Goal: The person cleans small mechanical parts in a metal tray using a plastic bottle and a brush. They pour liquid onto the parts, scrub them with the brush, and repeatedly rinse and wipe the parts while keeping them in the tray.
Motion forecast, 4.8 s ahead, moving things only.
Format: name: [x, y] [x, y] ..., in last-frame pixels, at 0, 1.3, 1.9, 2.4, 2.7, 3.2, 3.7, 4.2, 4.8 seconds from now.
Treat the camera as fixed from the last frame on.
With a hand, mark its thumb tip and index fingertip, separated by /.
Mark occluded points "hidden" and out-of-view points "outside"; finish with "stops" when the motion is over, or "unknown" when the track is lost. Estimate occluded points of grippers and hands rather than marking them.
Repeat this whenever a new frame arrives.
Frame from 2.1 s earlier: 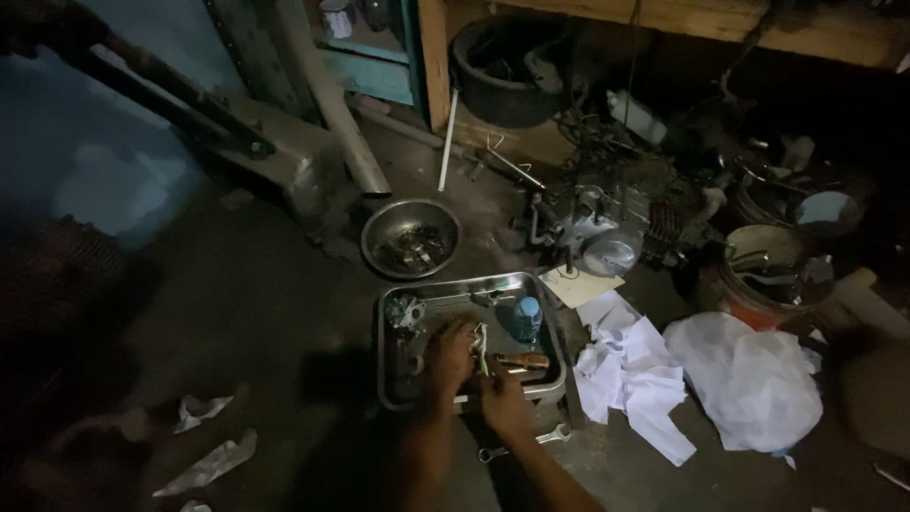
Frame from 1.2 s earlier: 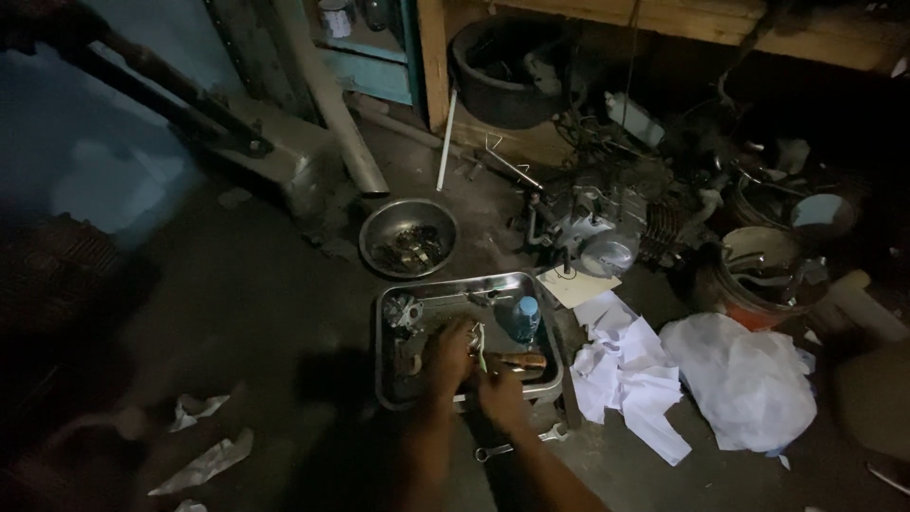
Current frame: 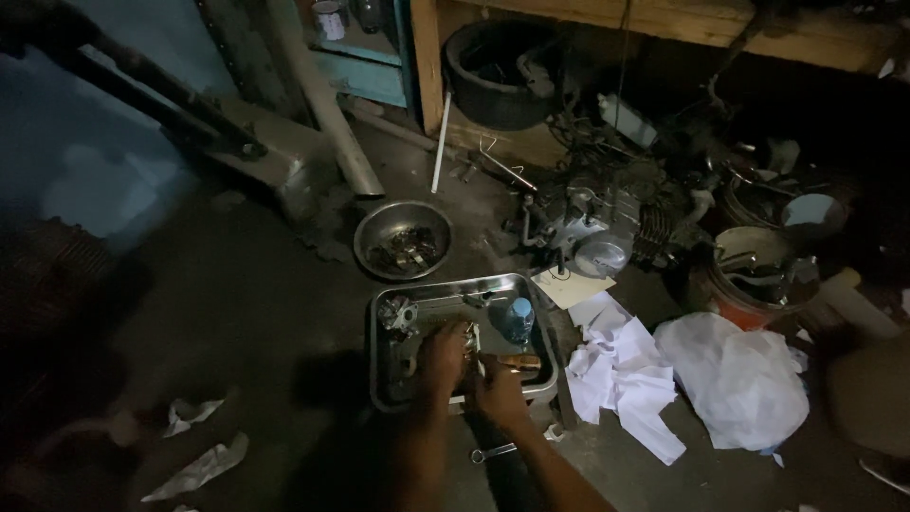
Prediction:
right hand: [477, 375]/[477, 355] [477, 368]/[481, 368] [475, 371]/[477, 371] [473, 380]/[477, 365] [466, 391]/[477, 386] [475, 374]/[476, 362] [471, 389]/[475, 369] [481, 381]/[492, 356] [480, 385]/[489, 355]

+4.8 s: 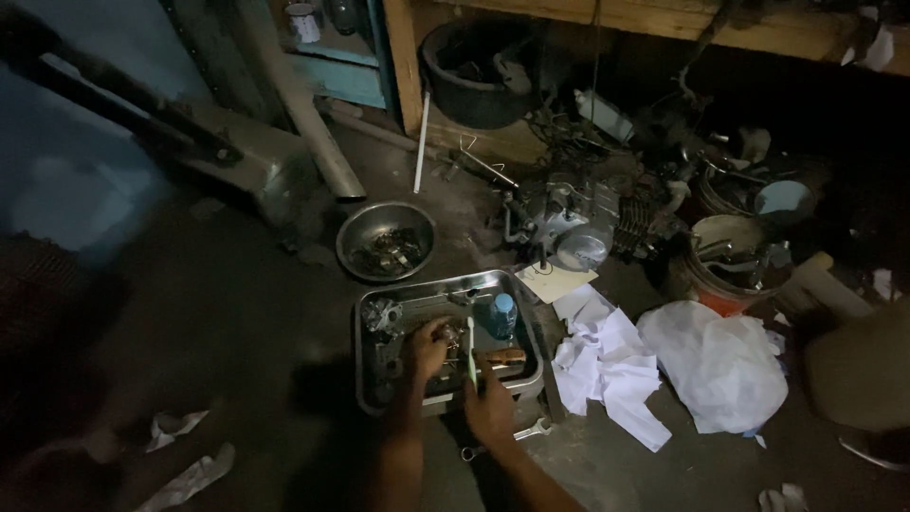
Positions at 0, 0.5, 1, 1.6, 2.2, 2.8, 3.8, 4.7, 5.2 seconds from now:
right hand: [469, 384]/[477, 354] [464, 387]/[469, 361] [465, 387]/[468, 366] [462, 385]/[462, 363] [455, 384]/[458, 366] [461, 380]/[461, 359] [462, 388]/[460, 362] [456, 386]/[457, 362] [473, 373]/[485, 365]

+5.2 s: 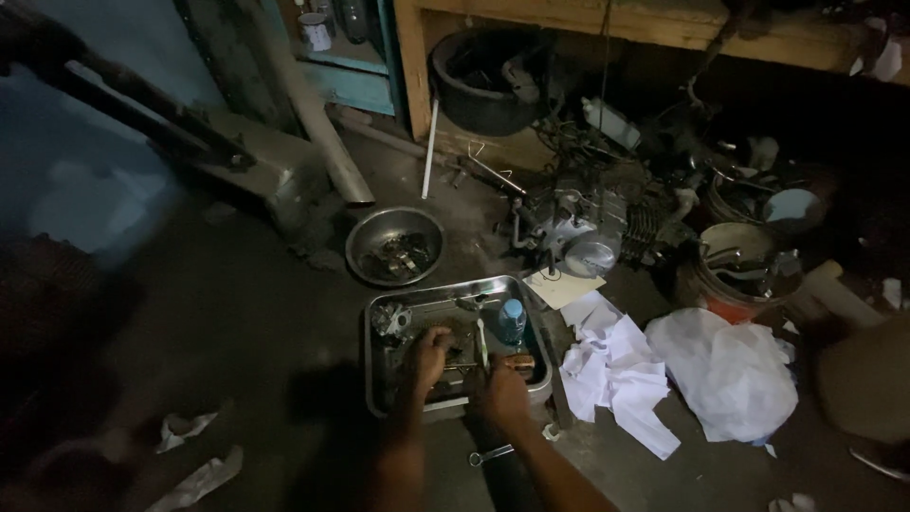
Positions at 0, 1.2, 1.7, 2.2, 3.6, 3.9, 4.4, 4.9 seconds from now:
white and green toothbrush: [485, 356] [448, 379] stops
small metal carburetor body: [445, 346] [452, 339] [401, 348] [375, 344] [435, 355] [439, 351] [435, 349] [432, 346]
dark wooden wire brush: [559, 393] [559, 393] [502, 350] [501, 333] [471, 332] [469, 335] [457, 343] [452, 355]
left hand: [443, 339]/[446, 333] [458, 338]/[456, 324] [406, 347]/[406, 338] [389, 346]/[374, 334] [446, 359]/[433, 338] [449, 357]/[441, 337] [445, 362]/[430, 326] [442, 356]/[428, 328]
right hand: [478, 375]/[490, 368] [552, 399]/[567, 388] [506, 389]/[512, 373] [498, 363]/[502, 357] [484, 358]/[491, 350] [485, 362]/[490, 348] [483, 372]/[489, 351] [482, 380]/[482, 360]

